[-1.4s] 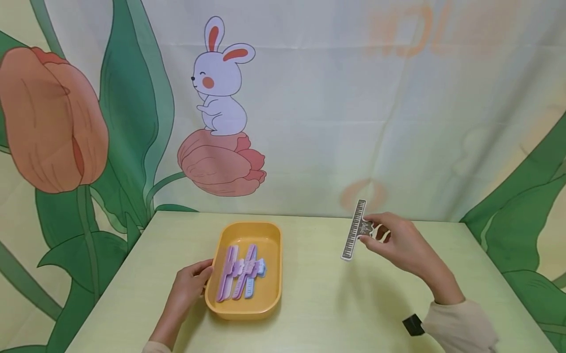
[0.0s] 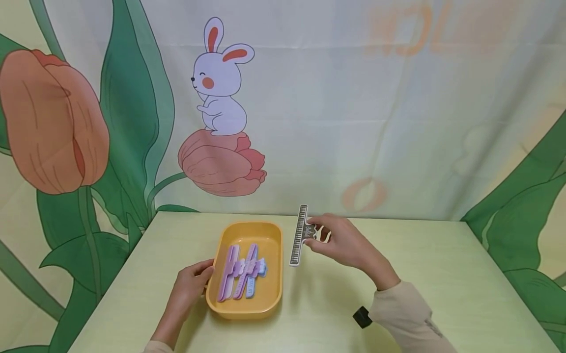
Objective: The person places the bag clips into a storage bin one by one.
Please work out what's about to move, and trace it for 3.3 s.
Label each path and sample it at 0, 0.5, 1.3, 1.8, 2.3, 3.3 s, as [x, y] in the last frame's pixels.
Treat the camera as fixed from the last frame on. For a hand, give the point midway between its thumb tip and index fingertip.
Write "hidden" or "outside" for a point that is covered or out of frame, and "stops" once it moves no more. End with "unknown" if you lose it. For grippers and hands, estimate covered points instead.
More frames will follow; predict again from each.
silver metal bag clip: [301, 234] [283, 242] [273, 257] [277, 270] [268, 274] [269, 273]
right hand: [297, 227] [282, 234] [272, 244] [269, 250] [268, 250] [284, 242]

